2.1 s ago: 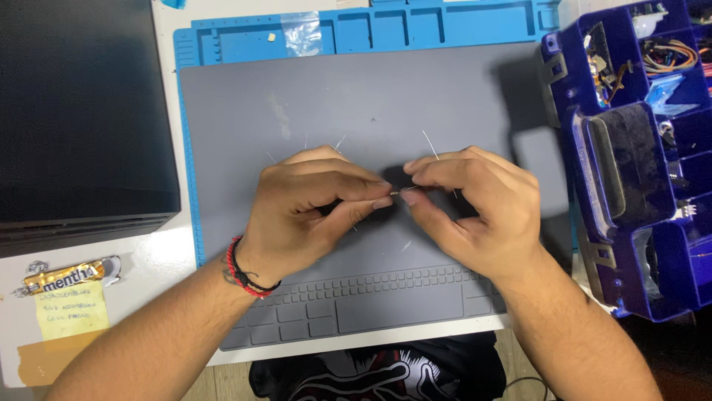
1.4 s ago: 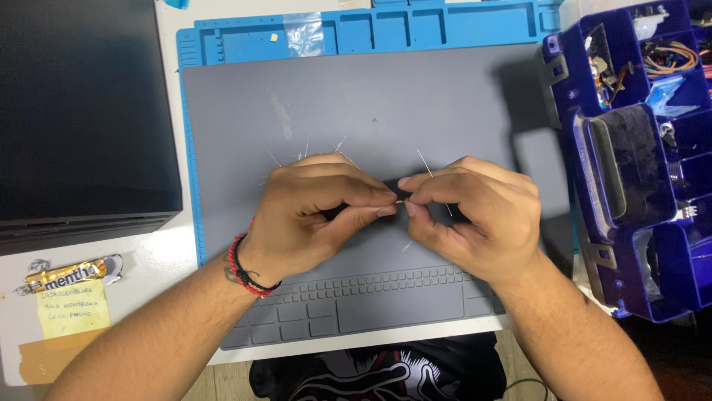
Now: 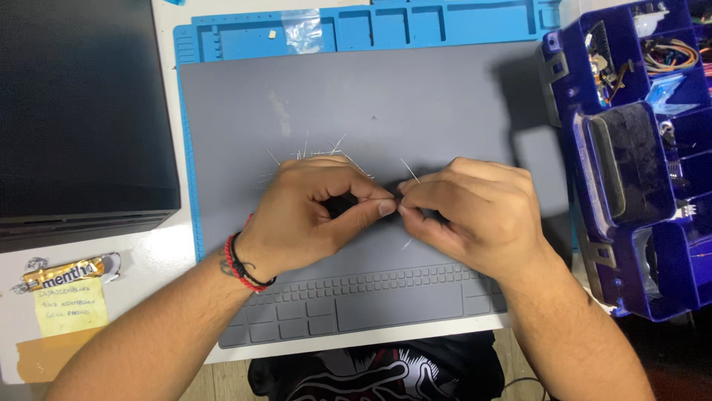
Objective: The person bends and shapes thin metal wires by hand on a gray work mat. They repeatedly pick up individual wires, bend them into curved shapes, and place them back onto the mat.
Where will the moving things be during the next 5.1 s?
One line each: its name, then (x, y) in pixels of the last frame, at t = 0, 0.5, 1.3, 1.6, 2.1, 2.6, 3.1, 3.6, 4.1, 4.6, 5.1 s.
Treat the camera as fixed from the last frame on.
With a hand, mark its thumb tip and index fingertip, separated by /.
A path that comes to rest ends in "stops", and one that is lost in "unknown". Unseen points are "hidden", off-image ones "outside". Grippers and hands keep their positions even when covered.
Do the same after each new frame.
pile of thin wire resistors: (326, 160) (326, 160) (326, 160) (326, 160) (326, 160) (326, 160) (326, 160) (326, 160) (326, 160) (283, 199) (314, 181)
thin wire resistor: (398, 200) (396, 200) (393, 201) (395, 206) (382, 197) (396, 187) (391, 200) hidden hidden hidden hidden
thin wire resistor: (418, 183) (418, 179) (437, 178) (435, 179) hidden hidden hidden hidden hidden hidden hidden
left hand: (392, 205)/(386, 210) (389, 200)/(377, 207) (384, 199)/(381, 202) (384, 205)/(382, 205) (375, 193)/(365, 196) (389, 194)/(386, 191) (393, 213)/(385, 200) (361, 189)/(369, 180) (280, 151)/(314, 155) (154, 103)/(257, 140) (147, 127)/(254, 171)
right hand: (404, 196)/(409, 203) (401, 199)/(407, 201) (412, 200)/(420, 206) (416, 203)/(421, 211) (445, 168)/(429, 155) (401, 192)/(402, 185) (401, 202)/(396, 195) outside (682, 231)/outside (308, 250)/(292, 187) (340, 215)/(345, 174)

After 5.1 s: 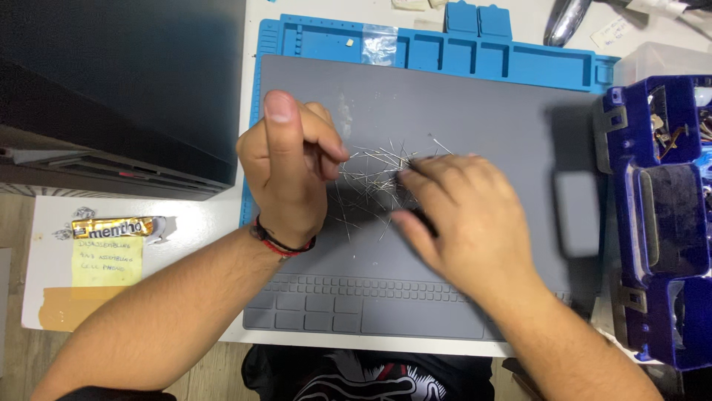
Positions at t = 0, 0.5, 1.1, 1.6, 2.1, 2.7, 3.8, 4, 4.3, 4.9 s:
pile of thin wire resistors: (380, 180) (385, 175) (416, 172) (416, 179) (428, 175) stops
thin wire resistor: hidden hidden hidden hidden hidden (436, 179) (423, 183) (423, 186) (436, 179) (433, 175)
left hand: (274, 101)/(340, 160) (251, 97)/(326, 154) (404, 230)/(348, 205) (326, 211)/(316, 221) (381, 196)/(375, 191) (428, 183)/(432, 178) (419, 171)/(418, 146) (421, 173)/(420, 151) (437, 192)/(441, 173) (428, 182)/(426, 182)
right hand: (390, 218)/(402, 180) (370, 235)/(384, 183) (440, 184)/(438, 172) (444, 182)/(432, 169) (440, 188)/(428, 174) (446, 174)/(446, 175) (428, 190)/(436, 174) (424, 195)/(438, 167) (444, 180)/(465, 156) (446, 173)/(468, 155)

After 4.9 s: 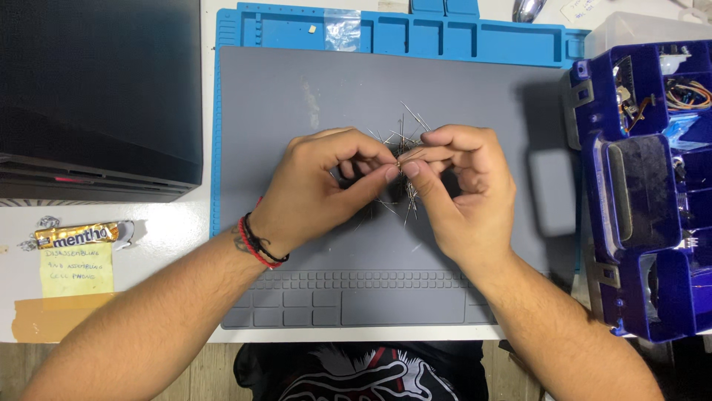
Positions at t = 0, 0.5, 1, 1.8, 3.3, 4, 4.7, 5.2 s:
thin wire resistor: hidden hidden hidden hidden hidden hidden (405, 174) (424, 170)
left hand: (394, 171)/(392, 171) (395, 177)/(388, 178) (391, 179)/(387, 180) (396, 176)/(397, 177) (376, 158)/(361, 168) (316, 158)/(287, 165) (375, 178)/(374, 182) (395, 178)/(392, 184)
right hand: (412, 161)/(432, 141) (413, 165)/(433, 139) (408, 171)/(418, 144) (404, 174)/(407, 160) outside (435, 171)/(443, 153) (415, 181)/(420, 150) (433, 171)/(432, 172)

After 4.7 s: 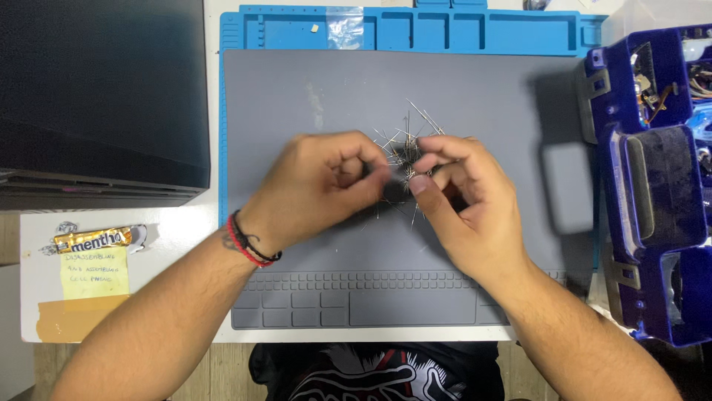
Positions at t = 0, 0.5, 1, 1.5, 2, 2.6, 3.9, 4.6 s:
thin wire resistor: (409, 174) (429, 169) (411, 181) (412, 177) (416, 174) (407, 183) hidden hidden
left hand: (379, 178)/(378, 183) (399, 177)/(396, 184) (404, 183)/(408, 185) (407, 185)/(414, 178) (407, 185)/(414, 174) (400, 190)/(401, 192) (328, 125)/(312, 129) (291, 159)/(289, 182)
right hand: (420, 180)/(424, 148) (438, 170)/(437, 170) (410, 189)/(410, 190) (418, 178)/(420, 184) (422, 176)/(424, 182) (413, 182)/(414, 186) outside (396, 196)/(384, 200)

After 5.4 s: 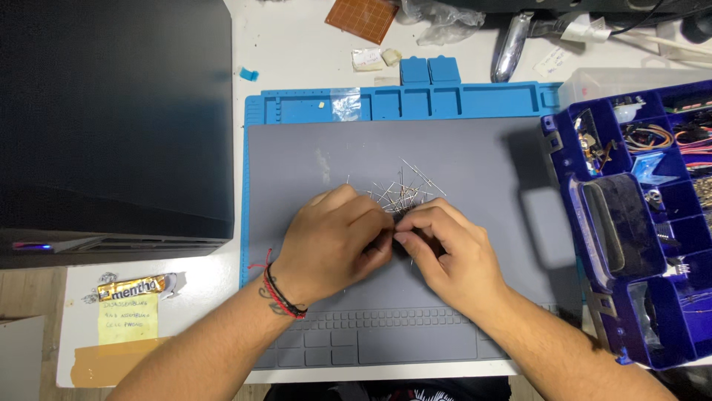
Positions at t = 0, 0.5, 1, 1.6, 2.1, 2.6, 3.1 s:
left hand: (388, 230)/(377, 236) (397, 233)/(381, 238) (395, 230)/(383, 235) (397, 227)/(400, 210) (400, 232)/(400, 211) (399, 241)/(401, 230) (398, 239)/(397, 219)
right hand: (402, 231)/(400, 230) (405, 232)/(401, 235) (408, 228)/(404, 235) (411, 229)/(411, 218) (412, 230)/(410, 225) outside outside

